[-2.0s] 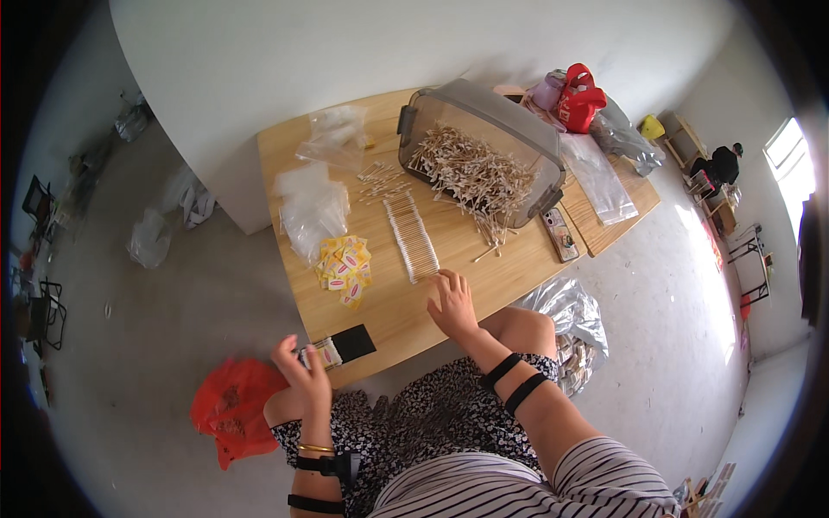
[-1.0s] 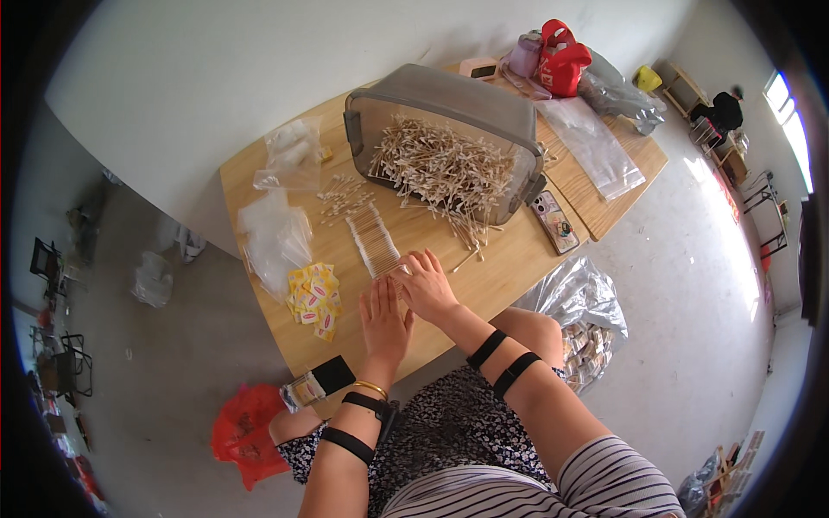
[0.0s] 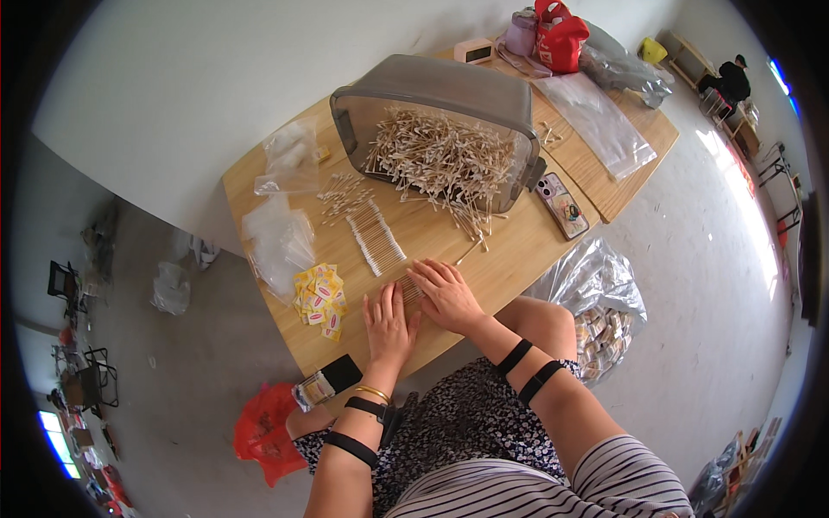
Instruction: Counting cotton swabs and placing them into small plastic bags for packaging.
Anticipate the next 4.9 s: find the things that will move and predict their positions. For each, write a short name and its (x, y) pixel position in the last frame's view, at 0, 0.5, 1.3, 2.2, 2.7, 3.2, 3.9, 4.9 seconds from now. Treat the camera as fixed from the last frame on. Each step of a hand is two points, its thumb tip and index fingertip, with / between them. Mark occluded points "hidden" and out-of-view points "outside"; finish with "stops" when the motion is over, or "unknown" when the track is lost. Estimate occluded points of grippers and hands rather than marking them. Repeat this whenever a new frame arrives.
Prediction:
bunch of wooden cotton swabs: (409, 295) (411, 292) (395, 299) (347, 369) (336, 376) (338, 375) hidden hidden
left hand: (417, 312)/(396, 285) (420, 310)/(394, 281) (372, 322)/(340, 303) (304, 370)/(316, 380) (298, 373)/(317, 377) (300, 374)/(313, 381) (285, 385)/(292, 386) (384, 352)/(374, 340)
right hand: (423, 300)/(413, 269) (420, 312)/(419, 269) (397, 315)/(400, 273) (355, 385)/(347, 345) (340, 394)/(331, 356) (343, 395)/(338, 351) (358, 383)/(343, 351) (402, 254)/(389, 242)

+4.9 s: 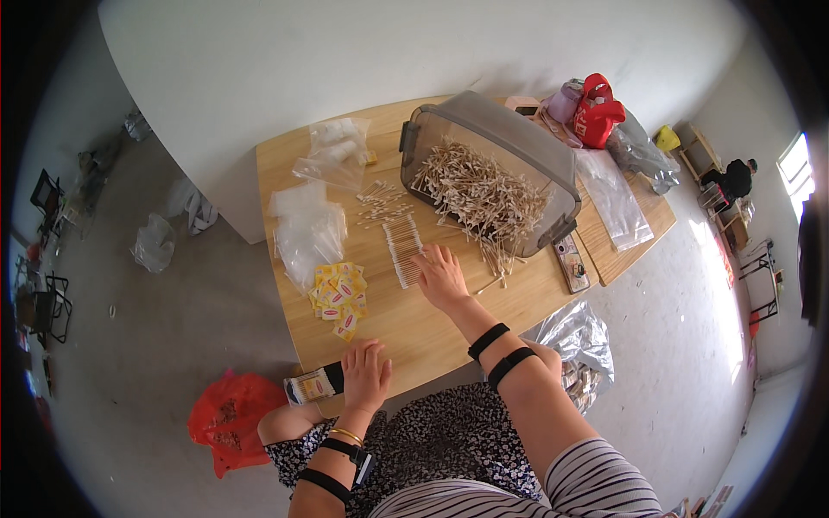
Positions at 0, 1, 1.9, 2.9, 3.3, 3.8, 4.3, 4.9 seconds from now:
bunch of wooden cotton swabs: (409, 269) (422, 304) (424, 305) (425, 302) (420, 306) (422, 303) (427, 304) (416, 308)
left hand: (388, 362)/(380, 348) (431, 328)/(411, 296) (430, 329)/(412, 298) (427, 330)/(412, 299) (419, 326)/(394, 296) (421, 315)/(401, 289) (421, 302)/(406, 279) (409, 320)/(390, 293)
right hand: (423, 273)/(415, 258) (428, 293)/(423, 282) (416, 274)/(415, 274) (430, 289)/(425, 281) (422, 327)/(432, 286) (415, 323)/(427, 284) (420, 321)/(433, 286) (411, 329)/(426, 286)

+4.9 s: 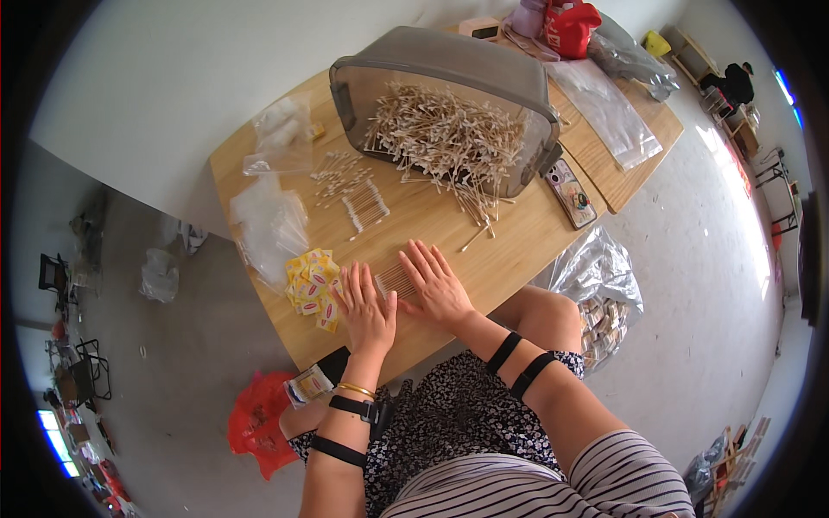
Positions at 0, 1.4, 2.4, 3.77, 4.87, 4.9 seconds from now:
bunch of wooden cotton swabs: (394, 282) (397, 294) (352, 348) hidden hidden hidden
left hand: (394, 293)/(369, 268) (413, 300)/(384, 268) (281, 372)/(290, 369) (295, 363)/(306, 370) (315, 418)/(286, 404) (315, 418)/(287, 404)
right hand: (399, 302)/(405, 252) (397, 298)/(398, 256) (360, 361)/(347, 324) unknown

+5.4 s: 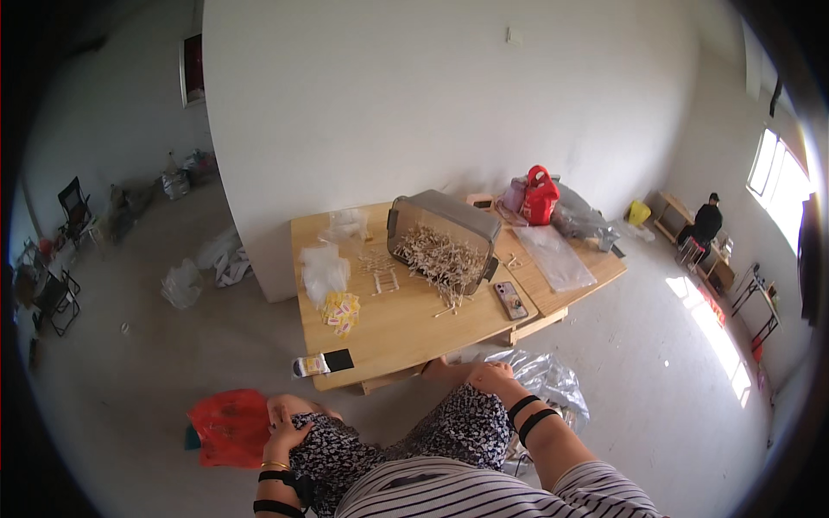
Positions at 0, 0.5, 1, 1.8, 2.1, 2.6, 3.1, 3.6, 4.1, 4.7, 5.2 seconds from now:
small plastic swab bag with yellow label: (311, 365) (311, 365) (311, 365) (311, 365) (311, 365) (311, 365) (318, 369) (314, 371) (309, 369) (281, 365) (343, 333)
left hand: (315, 424)/(281, 403) (329, 413)/(296, 392) (336, 409)/(305, 389) (334, 411)/(304, 392) (336, 409)/(307, 389) (334, 410)/(300, 390) (306, 368)/(296, 379) (311, 371)/(311, 373) (315, 368)/(312, 370) (278, 369)/(282, 370) (326, 349)/(330, 334)
right hand: (471, 382)/(473, 376) (460, 377)/(468, 369) (483, 374)/(492, 360) (469, 388)/(468, 382) (470, 381)/(473, 375) (413, 377)/(420, 379) (339, 369)/(335, 360) (328, 375)/(331, 365) (333, 378)/(325, 375) (299, 373)/(294, 370) (358, 336)/(361, 330)

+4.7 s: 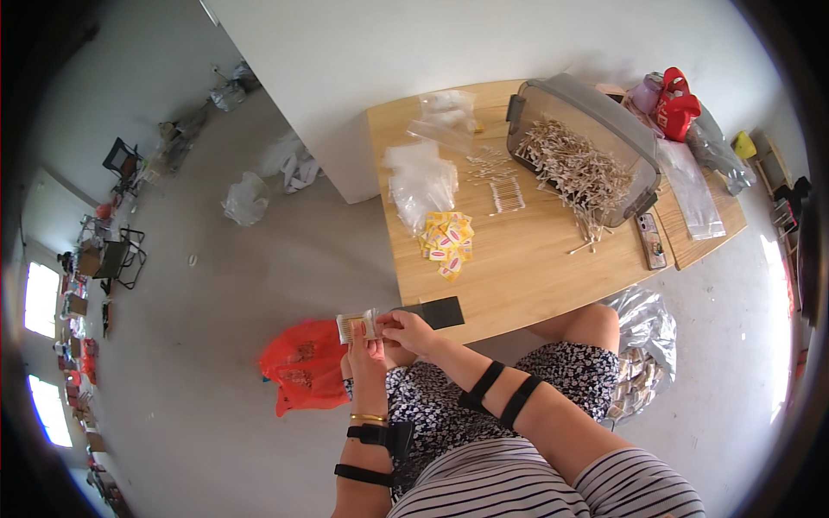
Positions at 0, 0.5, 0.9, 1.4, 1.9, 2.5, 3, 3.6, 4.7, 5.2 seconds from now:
small plastic swab bag with yellow label: (356, 328) (445, 345) (541, 396) (584, 413) (560, 391) (544, 370) (517, 330) (490, 314) (500, 332) (533, 338)
left hand: (352, 326)/(357, 321) (423, 355)/(426, 316) (523, 396)/(533, 375) (567, 421)/(573, 403) (545, 382)/(541, 368) (531, 360)/(532, 350) (512, 323)/(503, 327) (497, 305)/(481, 307) (517, 325)/(508, 318) (537, 356)/(535, 345)
right hand: (380, 332)/(373, 326) (475, 343)/(480, 332) (568, 404)/(579, 390) (595, 423)/(596, 403) (585, 375)/(571, 361) (564, 351)/(557, 345) (531, 320)/(530, 317) (496, 306)/(509, 307) (509, 311)/(508, 306) (558, 324)/(559, 317)

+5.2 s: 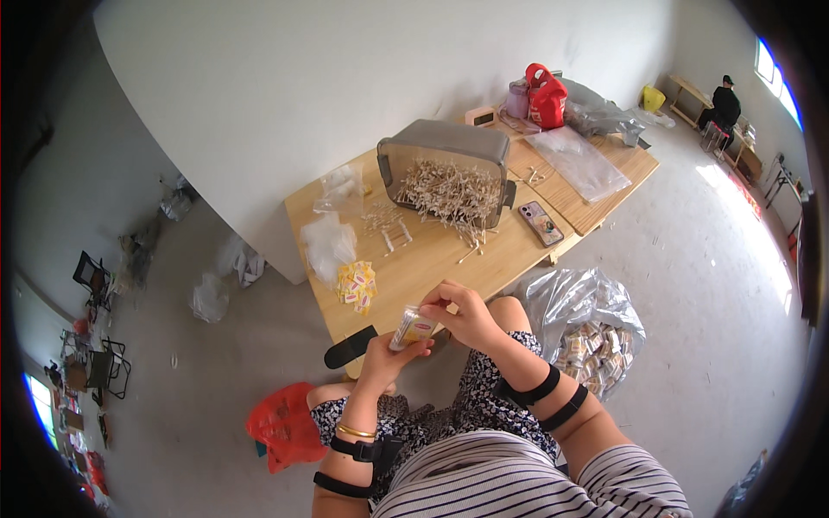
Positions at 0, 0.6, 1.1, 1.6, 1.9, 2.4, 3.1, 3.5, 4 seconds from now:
small plastic swab bag with yellow label: (413, 329) (427, 355) (422, 338) (441, 353) (455, 352) (562, 343) hidden hidden hidden
left hand: (425, 343)/(426, 337) (439, 360)/(436, 333) (427, 353)/(416, 339) (427, 335)/(418, 317) (441, 338)/(438, 342) (378, 331)/(374, 317) (390, 337)/(389, 327) (399, 362)/(396, 354) (389, 369)/(384, 360)
right hand: (424, 310)/(426, 306) (424, 356)/(408, 345) (447, 338)/(440, 341) (454, 347)/(460, 342) (472, 342)/(474, 336) (559, 353)/(564, 353) (588, 375)/(588, 377) (565, 404)/(564, 408) (559, 346)/(555, 349)

